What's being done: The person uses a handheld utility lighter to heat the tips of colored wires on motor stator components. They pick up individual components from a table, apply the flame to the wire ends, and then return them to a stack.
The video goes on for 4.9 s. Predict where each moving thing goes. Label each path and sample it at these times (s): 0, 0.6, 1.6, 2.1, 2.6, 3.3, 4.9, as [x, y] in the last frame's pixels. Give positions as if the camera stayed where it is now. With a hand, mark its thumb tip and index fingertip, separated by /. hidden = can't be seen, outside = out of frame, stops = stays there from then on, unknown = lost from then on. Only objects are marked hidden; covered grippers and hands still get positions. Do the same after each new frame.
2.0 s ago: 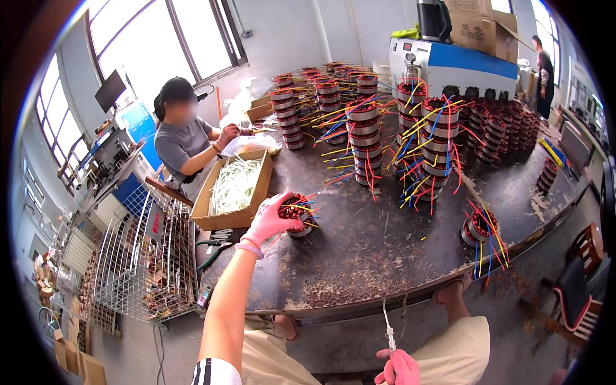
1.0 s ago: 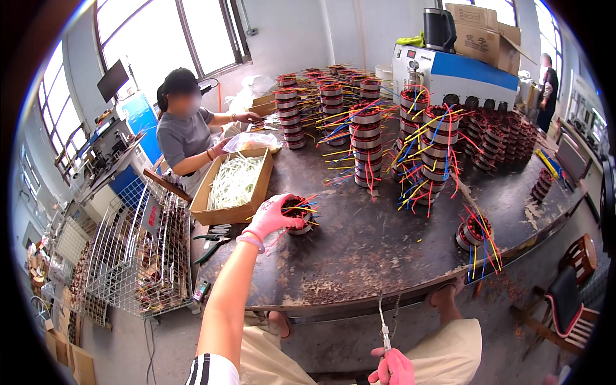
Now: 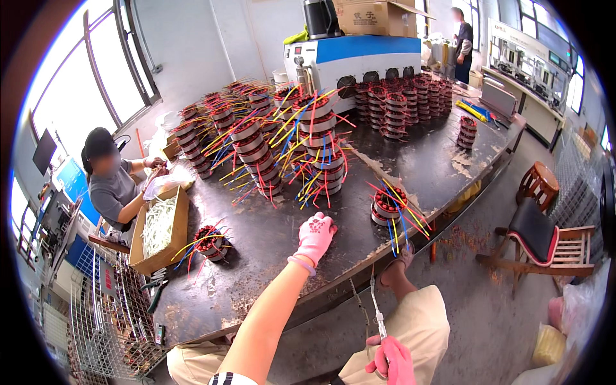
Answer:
handheld gas torch lighter with thin metal nozzle: [381, 325] [407, 325] [401, 324] [376, 330] [299, 342] [303, 344] [285, 355]
motor stator with colored wires: [389, 203] [389, 203] [313, 240] [273, 260] [213, 304] [208, 303] [216, 304]
motor stator with colored wires: [384, 216] [384, 216] [319, 251] [315, 245] stops
small yellow wire scrap: [330, 264] [333, 306] hidden hidden hidden hidden hidden
left hand: [334, 229]/[330, 227] [332, 273]/[330, 264] [300, 229]/[299, 216] [290, 282]/[277, 228] [233, 319]/[225, 283] [245, 332]/[251, 308] [230, 324]/[216, 283]
right hand: [390, 339]/[368, 345] [414, 337]/[400, 354] [408, 337]/[396, 356] [386, 341]/[367, 350] [308, 354]/[298, 358] [310, 355]/[306, 362] [292, 366]/[286, 372]

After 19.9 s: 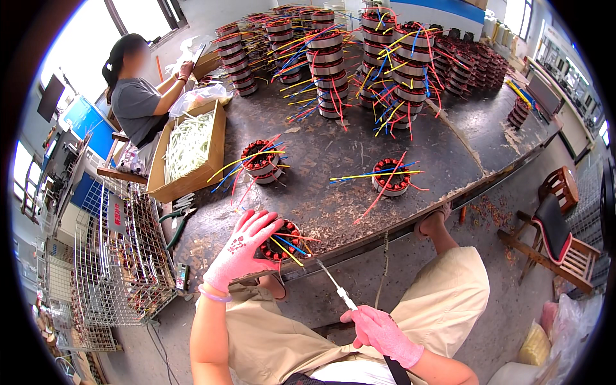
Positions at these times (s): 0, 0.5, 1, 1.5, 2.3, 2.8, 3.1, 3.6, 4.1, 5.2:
handheld gas torch lighter with thin metal nozzle: [346, 297] [344, 297] [343, 298] [345, 297] [346, 302] [343, 302] [343, 301] [342, 300] [342, 301] [365, 291]
motor stator with colored wires: [279, 241] [279, 241] [278, 241] [279, 241] [263, 230] [266, 230] [267, 231] [267, 231] [267, 232] [261, 235]
left hand: [276, 269]/[282, 220] [275, 269]/[281, 220] [275, 269]/[283, 221] [276, 268]/[282, 220] [274, 244]/[254, 214] [276, 247]/[255, 223] [275, 248]/[256, 224] [274, 248]/[257, 225] [273, 248]/[257, 225] [280, 254]/[249, 215]
right hand: [356, 314]/[343, 322] [355, 315]/[341, 322] [354, 314]/[342, 322] [354, 313]/[342, 320] [362, 313]/[344, 326] [361, 312]/[341, 329] [361, 312]/[341, 328] [358, 313]/[340, 327] [360, 312]/[342, 328] [383, 305]/[359, 312]

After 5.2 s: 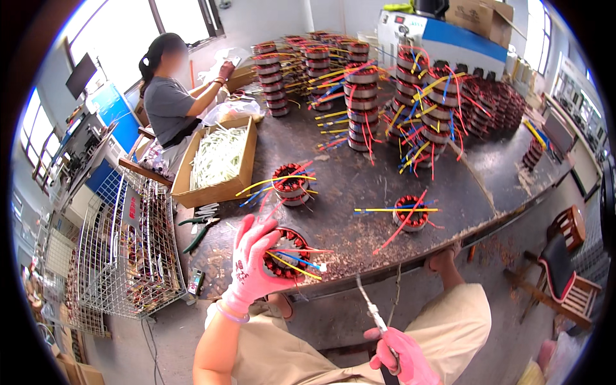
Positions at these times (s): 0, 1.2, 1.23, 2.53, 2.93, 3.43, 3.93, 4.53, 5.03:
handheld gas torch lighter with thin metal nozzle: [376, 316] [363, 322] [362, 321] [360, 322] [373, 320] [394, 317] [362, 336] [356, 334] [356, 333]
left hand: [301, 274]/[279, 234] [302, 286]/[289, 238] [302, 286]/[289, 238] [300, 287]/[287, 239] [300, 288]/[286, 240] [302, 278]/[263, 249] [292, 269]/[267, 255] stops
right hand: [392, 330]/[368, 336] [371, 341]/[355, 343] [371, 340]/[355, 343] [370, 341]/[352, 345] [381, 336]/[364, 341] [408, 333]/[386, 341] [381, 350]/[358, 363] [372, 348]/[351, 361] [373, 348]/[351, 360]

